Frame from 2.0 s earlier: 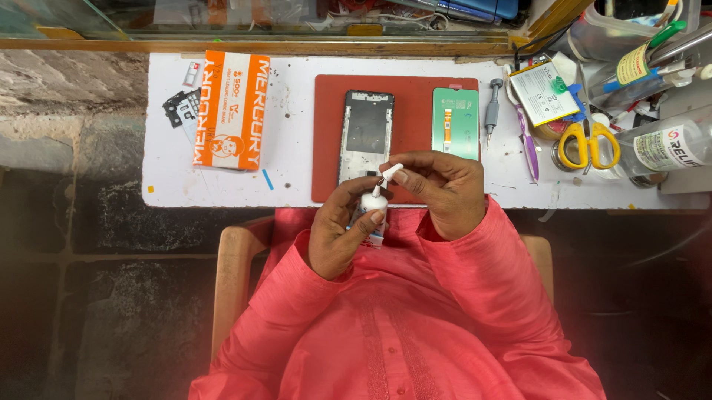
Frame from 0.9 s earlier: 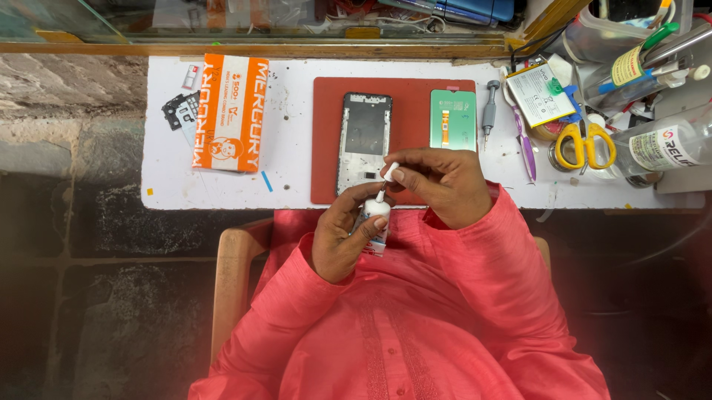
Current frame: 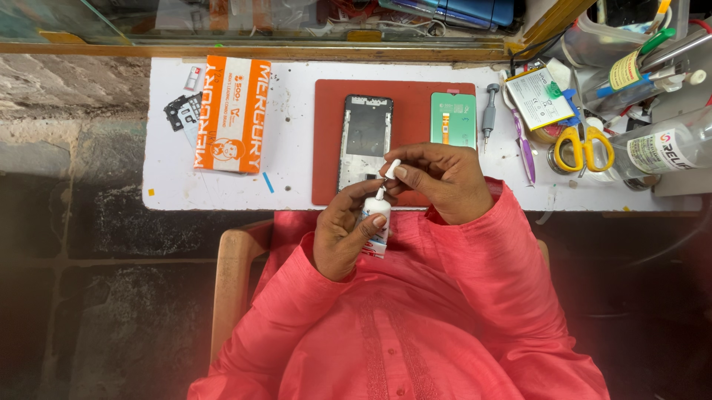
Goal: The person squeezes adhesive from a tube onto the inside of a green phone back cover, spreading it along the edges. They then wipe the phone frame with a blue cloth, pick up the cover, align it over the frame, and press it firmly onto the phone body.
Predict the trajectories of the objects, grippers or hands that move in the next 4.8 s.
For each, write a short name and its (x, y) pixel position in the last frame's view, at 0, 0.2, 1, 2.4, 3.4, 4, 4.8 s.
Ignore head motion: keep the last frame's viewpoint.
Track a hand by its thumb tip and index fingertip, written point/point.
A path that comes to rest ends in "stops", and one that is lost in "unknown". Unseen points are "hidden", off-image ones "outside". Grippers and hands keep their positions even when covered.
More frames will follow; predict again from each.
white adhesive tube: (376, 222) (376, 222) (374, 219) (383, 212) (584, 79) (589, 85) (600, 97)
small white tube cap: (393, 169) (394, 169) (383, 185) (403, 195) hidden hidden hidden
blue cloth: (568, 108) (568, 108) (568, 108) (568, 108) (568, 108) (595, 48) (427, 169)
left hand: (380, 218)/(379, 184) (380, 217)/(380, 182) (382, 214)/(368, 179) (393, 227)/(380, 165) (339, 210)/(335, 195) (357, 209)/(355, 192) (414, 163)/(411, 156)
right hand: (401, 169)/(389, 156) (402, 169)/(389, 156) (387, 183)/(379, 179) (398, 196)/(410, 213) (584, 88)/(594, 78) (622, 72)/(630, 70) (437, 188)/(447, 164)

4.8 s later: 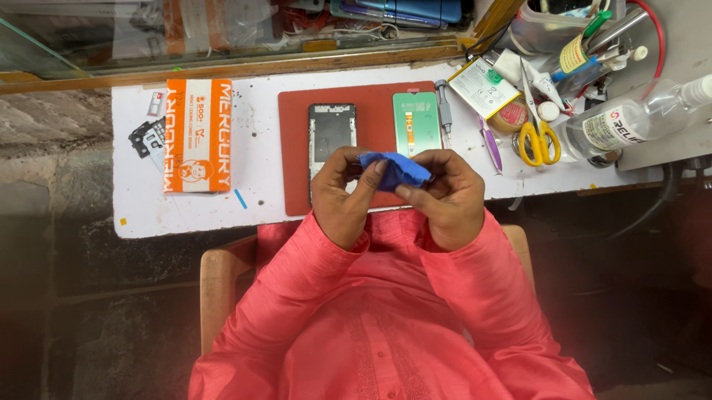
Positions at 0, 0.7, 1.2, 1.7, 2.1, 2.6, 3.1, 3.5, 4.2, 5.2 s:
blue cloth: (395, 170) (377, 171) (375, 178) (382, 178) (384, 177) (385, 183) (384, 201) (382, 206) (303, 150) (321, 124)
gray precision screwdriver: (444, 110) (444, 110) (444, 110) (444, 110) (444, 110) (444, 110) (444, 110) (444, 110) (447, 107) (399, 135)
left hand: (381, 165)/(377, 159) (370, 169)/(378, 173) (363, 168)/(369, 168) (383, 193)/(376, 173) (357, 170)/(345, 155) (388, 199)/(386, 175) (381, 203)/(367, 196) (390, 217)/(384, 190) (304, 143)/(309, 137) (327, 120)/(327, 109)
right hand: (406, 188)/(414, 164) (390, 198)/(382, 185) (380, 207)/(410, 158) (398, 183)/(392, 168) (411, 179)/(426, 166) (399, 204)/(398, 176) (394, 204)/(387, 192) (398, 198)/(394, 186) (445, 125)/(460, 99) (384, 142)/(397, 129)

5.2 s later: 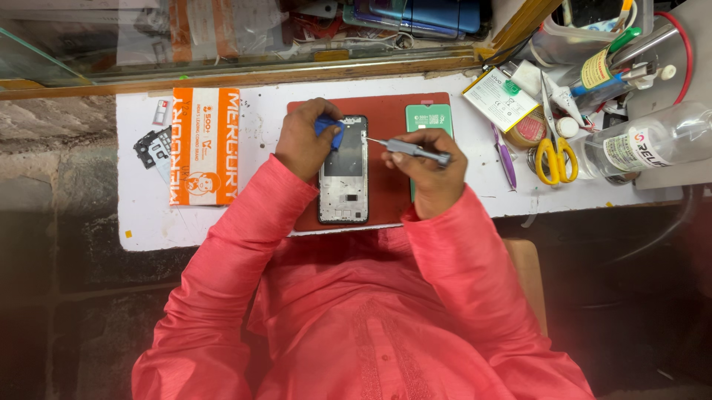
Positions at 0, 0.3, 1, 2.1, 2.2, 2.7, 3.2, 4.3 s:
blue cloth: (329, 132) (334, 131) (336, 128) (337, 125) (337, 125) (337, 125) (334, 130) (550, 107)
gray precision screwdriver: (413, 150) (387, 141) (373, 138) (368, 135) (369, 135) (368, 134) (385, 141) (580, 115)
left hand: (336, 128)/(336, 116) (335, 124)/(335, 116) (336, 122)/(335, 117) (336, 120)/(335, 113) (336, 119)/(335, 113) (336, 119)/(335, 113) (338, 120)/(337, 113) (306, 191)/(304, 180)
right hand: (395, 153)/(408, 141) (374, 145)/(383, 134) (361, 139)/(368, 125) (358, 139)/(364, 125) (358, 138)/(364, 124) (360, 138)/(364, 124) (372, 144)/(380, 131) (560, 110)/(576, 97)

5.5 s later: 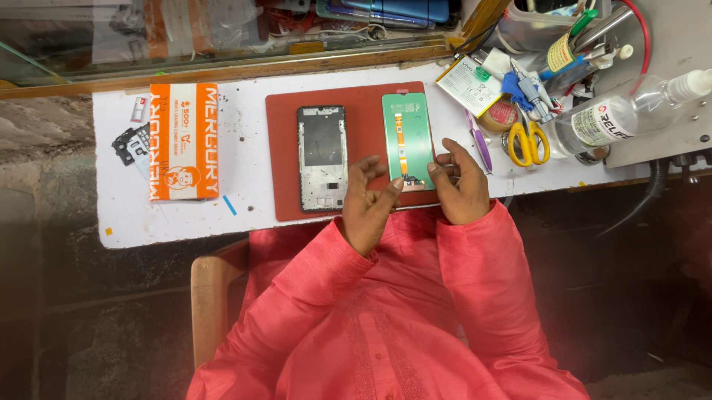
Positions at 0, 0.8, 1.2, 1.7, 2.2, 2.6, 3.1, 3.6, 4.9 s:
green and black phone panel: (408, 142) (418, 137) (398, 176) (448, 181) (468, 149) (453, 89) (464, 91) (394, 104) (331, 118)
black and silver phone frame: (323, 159) (323, 159) (323, 159) (323, 159) (323, 159) (323, 159) (313, 152) (361, 154) (355, 170)
left hand: (397, 182)/(375, 158) (386, 169)/(348, 136) (355, 153)/(351, 141) (374, 164)/(376, 155) (360, 207)/(310, 180) (362, 201)/(296, 177) (333, 192)/(264, 166) (329, 170)/(302, 111) (334, 177)/(312, 114)
right hand: (432, 168)/(444, 144) (444, 164)/(463, 121) (455, 177)/(453, 137) (405, 208)/(436, 133) (437, 189)/(476, 109) (462, 153)/(473, 51) (476, 159)/(485, 57) (422, 168)/(418, 72) (361, 173)/(346, 87)

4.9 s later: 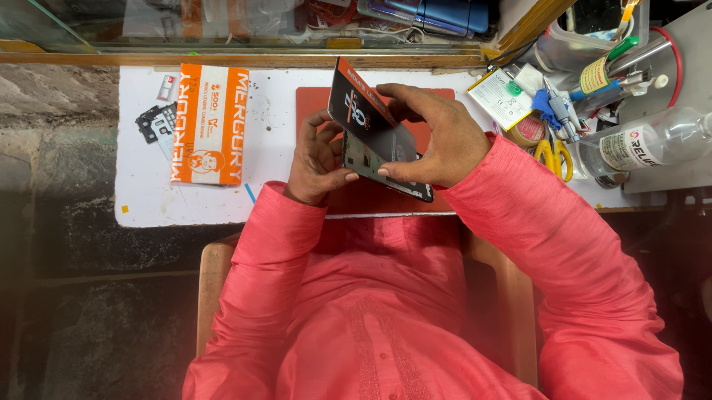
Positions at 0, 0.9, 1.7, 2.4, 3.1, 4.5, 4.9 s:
green and black phone panel: (372, 118) (383, 146) (391, 161) (401, 125) (402, 111) stops
black and silver phone frame: (380, 171) (380, 175) (383, 164) (404, 128) (407, 113) stops
left hand: (354, 176)/(336, 111) (355, 179)/(335, 112) (353, 184)/(342, 113) (359, 85)/(399, 62) (366, 53)/(414, 45) (359, 51)/(410, 44) (360, 50)/(412, 42)
right hand: (385, 174)/(379, 87) (397, 190)/(389, 120) (405, 200)/(395, 139) (384, 164)/(419, 114) (378, 150)/(412, 108) (377, 148)/(405, 107) (378, 148)/(405, 108)

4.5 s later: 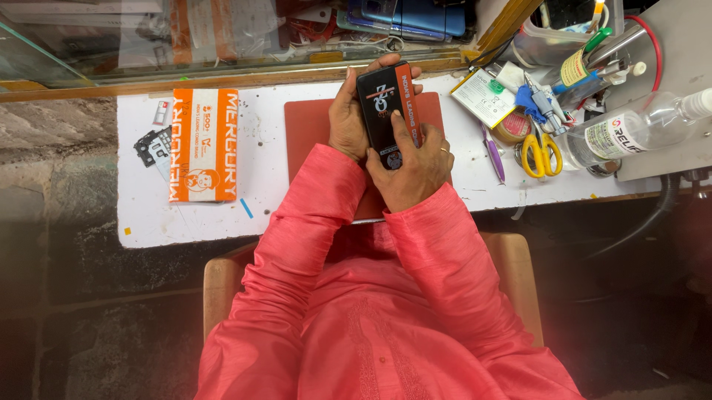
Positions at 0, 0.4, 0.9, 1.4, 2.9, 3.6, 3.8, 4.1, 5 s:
left hand: (345, 63)/(395, 52) (347, 62)/(397, 50) (393, 84)/(398, 55) (350, 70)/(398, 48) (354, 71)/(385, 61) (357, 80)/(388, 57) stops

